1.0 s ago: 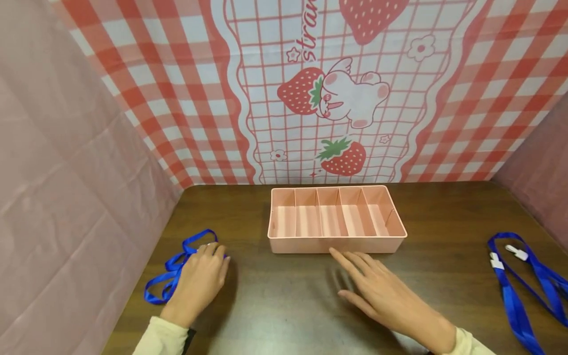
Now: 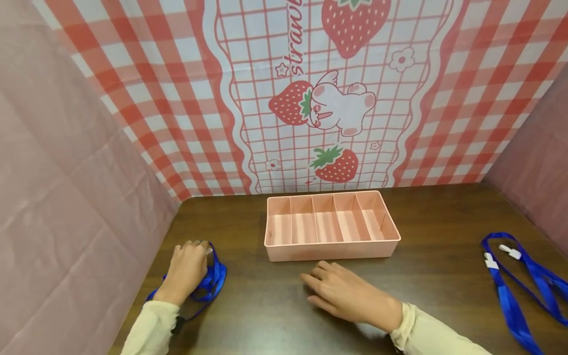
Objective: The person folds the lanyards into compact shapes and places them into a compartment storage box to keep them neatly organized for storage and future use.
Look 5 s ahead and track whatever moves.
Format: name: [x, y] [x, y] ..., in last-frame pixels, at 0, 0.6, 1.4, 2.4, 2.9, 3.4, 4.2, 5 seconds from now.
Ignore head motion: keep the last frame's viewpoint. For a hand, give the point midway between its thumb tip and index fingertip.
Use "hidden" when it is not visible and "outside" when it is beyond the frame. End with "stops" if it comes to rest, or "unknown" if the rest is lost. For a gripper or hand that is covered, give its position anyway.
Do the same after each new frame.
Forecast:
blue lanyard with white clip: [211, 274] [209, 261] [221, 263] [234, 232] [208, 214] [181, 215] [176, 249] [213, 278]
blue lanyard with white clip: [204, 289] [192, 283] [208, 274] [219, 271] [244, 263] [279, 253] [278, 270] [312, 262]
left hand: [212, 252] [227, 230] [242, 231] [203, 222] [133, 204] [69, 201] [85, 210] [174, 224]
right hand: [309, 285] [265, 249] [241, 244] [253, 230] [250, 218] [261, 229] [286, 254] [311, 254]

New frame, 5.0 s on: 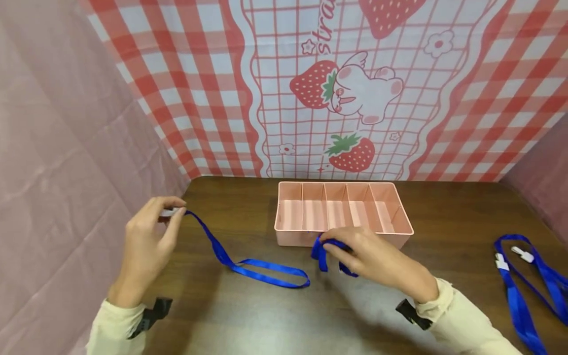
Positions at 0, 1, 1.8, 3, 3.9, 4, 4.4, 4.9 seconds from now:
blue lanyard with white clip: [233, 264] [287, 271] [291, 265] [322, 248] [321, 235] [320, 239] [318, 245] [330, 232]
blue lanyard with white clip: [330, 253] [359, 277] stops
left hand: [190, 205] [263, 221] [287, 221] [297, 210] [278, 207] [278, 208] [278, 212] [277, 216]
right hand: [327, 245] [272, 236] [290, 234] [308, 246] [352, 244] [353, 254] [353, 263] [393, 246]

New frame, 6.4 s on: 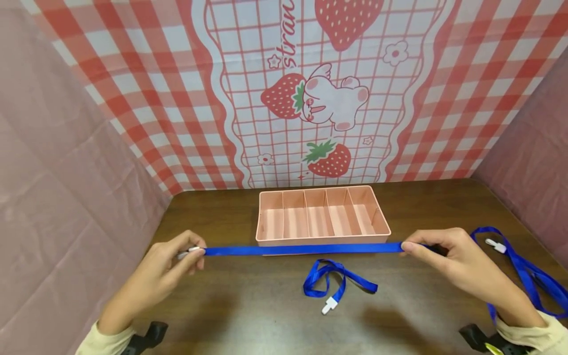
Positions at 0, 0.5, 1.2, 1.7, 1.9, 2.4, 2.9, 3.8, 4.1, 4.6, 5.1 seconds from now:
blue lanyard with white clip: [304, 249] [306, 255] [298, 260] [298, 263] [299, 263] [309, 272] [298, 286] [303, 294] [303, 286] [299, 282] [301, 269]
left hand: [211, 252] [207, 254] [176, 267] [180, 266] [180, 266] [209, 273] [204, 271] [280, 273] [306, 279] [314, 270] [320, 264]
right hand: [408, 249] [424, 256] [434, 259] [429, 261] [429, 259] [430, 257] [413, 264] [365, 270] [341, 268] [328, 256] [321, 253]

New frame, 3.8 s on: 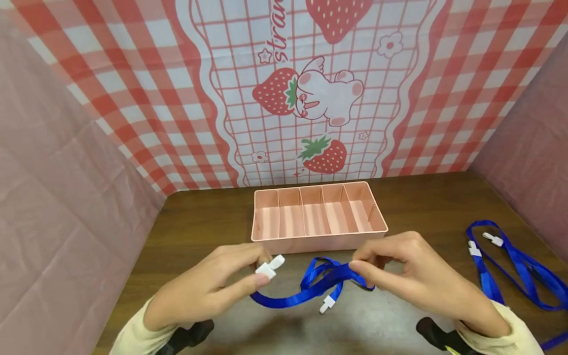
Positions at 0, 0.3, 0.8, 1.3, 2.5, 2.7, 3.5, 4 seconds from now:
blue lanyard with white clip: [297, 297] [297, 289] [294, 285] [295, 270] [298, 259] [298, 257] [311, 248] [315, 252]
left hand: [273, 276] [299, 282] [309, 271] [314, 266] [321, 259] [317, 257] [309, 256] [307, 259]
right hand: [361, 271] [336, 269] [323, 257] [316, 254] [318, 252] [319, 250] [331, 242] [342, 248]

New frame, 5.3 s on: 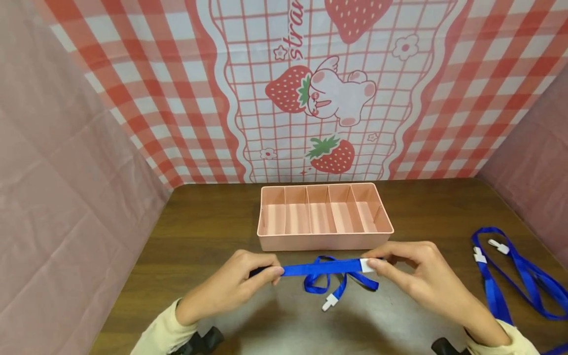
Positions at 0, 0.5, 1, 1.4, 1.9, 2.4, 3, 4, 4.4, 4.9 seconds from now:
blue lanyard with white clip: [321, 267] [318, 269] [316, 272] [314, 289] [317, 291] [316, 283] [314, 272] [300, 220] [303, 226] [315, 246]
left hand: [285, 276] [274, 280] [267, 287] [261, 306] [268, 308] [275, 288] [284, 270] [260, 188] [263, 192] [298, 235]
right hand: [372, 262] [375, 263] [379, 262] [378, 274] [374, 277] [370, 280] [362, 268] [354, 238] [361, 234] [361, 241]

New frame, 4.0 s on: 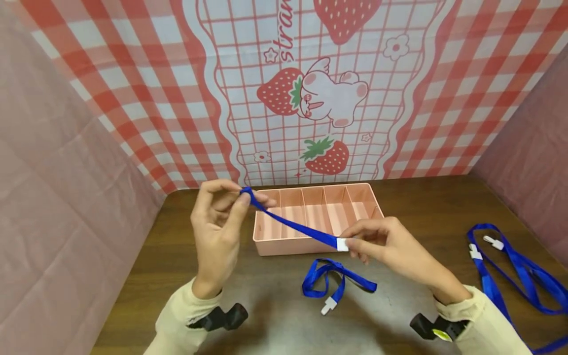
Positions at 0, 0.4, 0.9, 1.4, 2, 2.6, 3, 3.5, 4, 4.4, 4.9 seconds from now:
blue lanyard with white clip: [295, 225] [298, 231] [310, 251] [324, 258] [333, 253] [340, 259] [334, 248] [331, 247] [332, 240] [330, 238] [330, 245]
left hand: [252, 194] [256, 198] [292, 240] [317, 252] [334, 251] [337, 252] [337, 246] [334, 245] [316, 241] [308, 237] [311, 242]
right hand: [349, 241] [356, 236] [357, 244] [346, 253] [336, 250] [336, 254] [338, 248] [349, 241] [364, 234] [364, 236] [364, 242]

